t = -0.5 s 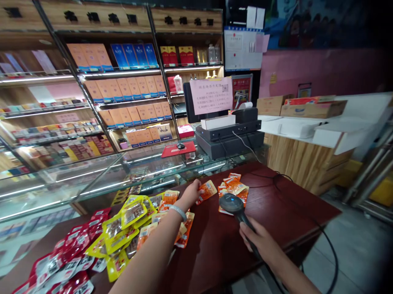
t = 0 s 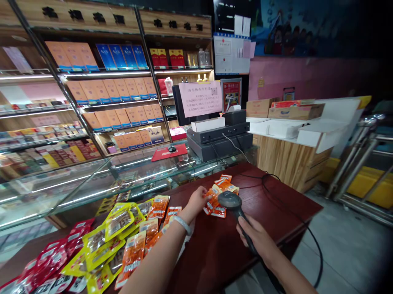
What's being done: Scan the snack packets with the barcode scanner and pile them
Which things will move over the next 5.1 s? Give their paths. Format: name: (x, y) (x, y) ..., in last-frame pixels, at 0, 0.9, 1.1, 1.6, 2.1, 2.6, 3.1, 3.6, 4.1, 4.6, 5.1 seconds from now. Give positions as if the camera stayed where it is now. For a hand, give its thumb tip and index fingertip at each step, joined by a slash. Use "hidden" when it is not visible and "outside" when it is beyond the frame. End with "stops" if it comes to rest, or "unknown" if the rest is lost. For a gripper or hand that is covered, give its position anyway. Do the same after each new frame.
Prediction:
black barcode scanner: (236, 210) (225, 219) (224, 221) (228, 220) (232, 217) (244, 219) (233, 226) (236, 221) (253, 215) (226, 233) (213, 243)
orange snack packet: (214, 195) (252, 184) stops
orange snack packet: hidden (175, 213) (183, 211) (189, 200) (209, 189) (224, 182) (239, 184) stops
orange snack packet: hidden (176, 237) (176, 237) (176, 237) (176, 237) (176, 237) (194, 230) (210, 206) (227, 182) hidden hidden
orange snack packet: (165, 241) (165, 241) (165, 241) (165, 241) (165, 241) (165, 241) (165, 241) (165, 241) (165, 241) (168, 245) (176, 228)
left hand: (209, 197)/(207, 194) (177, 222)/(168, 216) (181, 219)/(175, 213) (187, 199)/(187, 197) (205, 188)/(205, 186) (220, 188)/(219, 183) (195, 237)/(187, 221) (209, 209)/(205, 202) (233, 188)/(226, 180) (179, 235)/(180, 221) (181, 234)/(176, 222)
right hand: (238, 216)/(237, 223) (226, 226)/(222, 225) (225, 228)/(221, 226) (230, 227)/(226, 224) (235, 225)/(229, 223) (246, 225)/(241, 221) (234, 234)/(230, 231) (238, 229)/(233, 223) (254, 223)/(249, 221) (228, 240)/(223, 233) (215, 251)/(211, 242)

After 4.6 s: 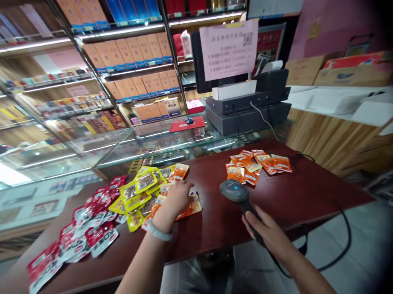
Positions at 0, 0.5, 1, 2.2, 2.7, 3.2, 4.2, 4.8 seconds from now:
black barcode scanner: (244, 204) (230, 211) (269, 197) (210, 192) (247, 178) (270, 184) (261, 183) (206, 196)
orange snack packet: (189, 207) (196, 193) (239, 171) (280, 179) stops
orange snack packet: (179, 172) (179, 172) (179, 172) (183, 172) (222, 164) (244, 159) hidden hidden
left hand: (196, 198)/(196, 187) (198, 197)/(193, 187) (233, 180)/(230, 171) (180, 177)/(176, 171) (220, 172)/(216, 167) (247, 167)/(241, 154) (244, 167)/(235, 158) (178, 186)/(171, 177)
right hand: (246, 211)/(240, 204) (233, 218)/(226, 209) (272, 204)/(263, 198) (210, 198)/(209, 198) (250, 183)/(246, 189) (274, 187)/(269, 196) (260, 190)/(257, 188) (206, 201)/(204, 202)

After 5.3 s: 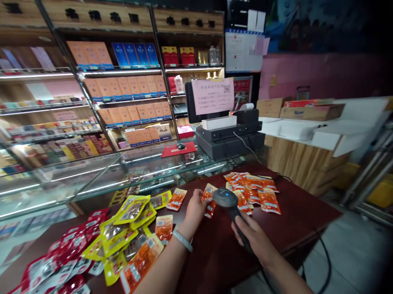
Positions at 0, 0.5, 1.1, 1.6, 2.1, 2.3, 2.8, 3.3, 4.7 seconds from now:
black barcode scanner: (233, 210) (250, 207) (235, 213) (239, 211) (246, 212) (234, 222) (197, 238) (228, 222) (186, 261)
orange snack packet: (209, 198) (234, 188) hidden hidden hidden hidden hidden hidden hidden
orange snack packet: (177, 199) (177, 199) (184, 196) (219, 200) (236, 206) hidden hidden hidden hidden
orange snack packet: (163, 229) (163, 229) (163, 229) (163, 229) (163, 229) (163, 229) (166, 230) (202, 208) hidden
left hand: (208, 199)/(204, 195) (234, 195)/(231, 188) (182, 204)/(172, 201) (216, 209)/(209, 203) (234, 207)/(233, 194) (194, 228)/(189, 213) (169, 237)/(158, 234) (202, 216)/(195, 210) (148, 277)/(142, 266)
right hand: (235, 216)/(231, 219) (252, 212)/(249, 220) (237, 219)/(233, 220) (242, 216)/(238, 222) (251, 219)/(247, 225) (235, 229)/(231, 227) (199, 245)/(194, 243) (231, 229)/(226, 226) (186, 264)/(187, 258)

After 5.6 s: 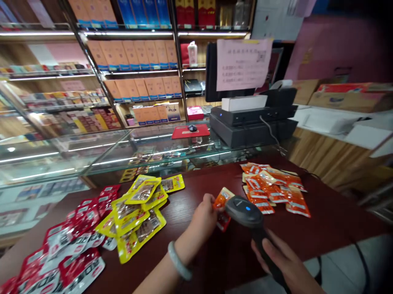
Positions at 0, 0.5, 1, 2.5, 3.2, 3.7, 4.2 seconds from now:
black barcode scanner: (255, 229) (266, 211) (219, 191) (226, 197) (231, 190) (237, 184) (237, 186)
yellow snack packet: (173, 183) (173, 183) (177, 188) (221, 187) stops
yellow snack packet: hidden hidden hidden (170, 186) (195, 184) (205, 183) (222, 190)
left hand: (217, 208)/(215, 203) (224, 182)/(220, 173) (170, 197)/(170, 187) (199, 183)/(190, 172) (196, 189)/(183, 179) (203, 189)/(200, 185) (209, 182)/(199, 171)
right hand: (262, 236)/(253, 228) (273, 222)/(264, 216) (224, 189)/(220, 196) (230, 199)/(227, 201) (235, 192)/(235, 199) (241, 186)/(241, 195) (241, 189)/(243, 201)

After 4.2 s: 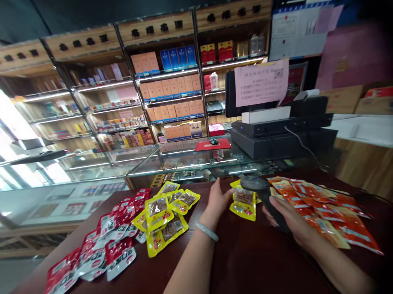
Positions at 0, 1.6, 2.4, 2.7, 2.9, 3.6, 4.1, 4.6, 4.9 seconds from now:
black barcode scanner: (263, 194) (271, 189) (266, 196) (252, 203) (235, 215) (237, 222) (258, 213) (274, 213) (260, 224)
yellow snack packet: (243, 203) (243, 203) (255, 207) (268, 191) stops
yellow snack packet: (186, 199) (231, 197) (250, 206) (256, 214) stops
yellow snack packet: (158, 210) (158, 210) (158, 210) (158, 210) (158, 211) (180, 217) (212, 208) (244, 189) (257, 196)
left hand: (232, 190)/(222, 178) (229, 188)/(223, 189) (261, 211)/(243, 190) (229, 208)/(219, 188) (163, 208)/(148, 205) (168, 217)/(170, 220) (202, 211)/(203, 215) (242, 195)/(240, 194) (212, 222)/(211, 212)
right hand: (268, 197)/(272, 211) (276, 192)/(275, 204) (271, 199)/(273, 215) (257, 209)/(259, 221) (241, 221)/(241, 231) (242, 229)/(240, 237) (266, 219)/(265, 235) (282, 221)/(279, 236) (267, 233)/(265, 248)

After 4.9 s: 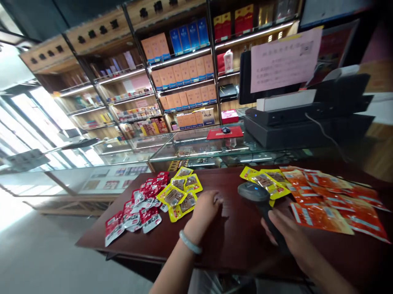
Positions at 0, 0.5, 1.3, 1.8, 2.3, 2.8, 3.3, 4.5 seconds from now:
black barcode scanner: (263, 205) (241, 210) (262, 212) (270, 213) (288, 212) (231, 209) (210, 215) (265, 211)
yellow snack packet: (184, 206) (191, 209) (220, 209) (248, 197) (276, 186) stops
yellow snack packet: (172, 196) (172, 196) (172, 196) (172, 196) (172, 196) (170, 202) (171, 204) (240, 182)
left hand: (221, 201)/(220, 193) (210, 231)/(205, 211) (216, 212)/(212, 210) unknown
right hand: (268, 212)/(265, 223) (245, 215)/(242, 220) (266, 217)/(258, 217) (276, 217)/(271, 224) (293, 217)/(285, 217) (235, 214)/(236, 225) (212, 216)/(214, 229) (268, 216)/(258, 215)

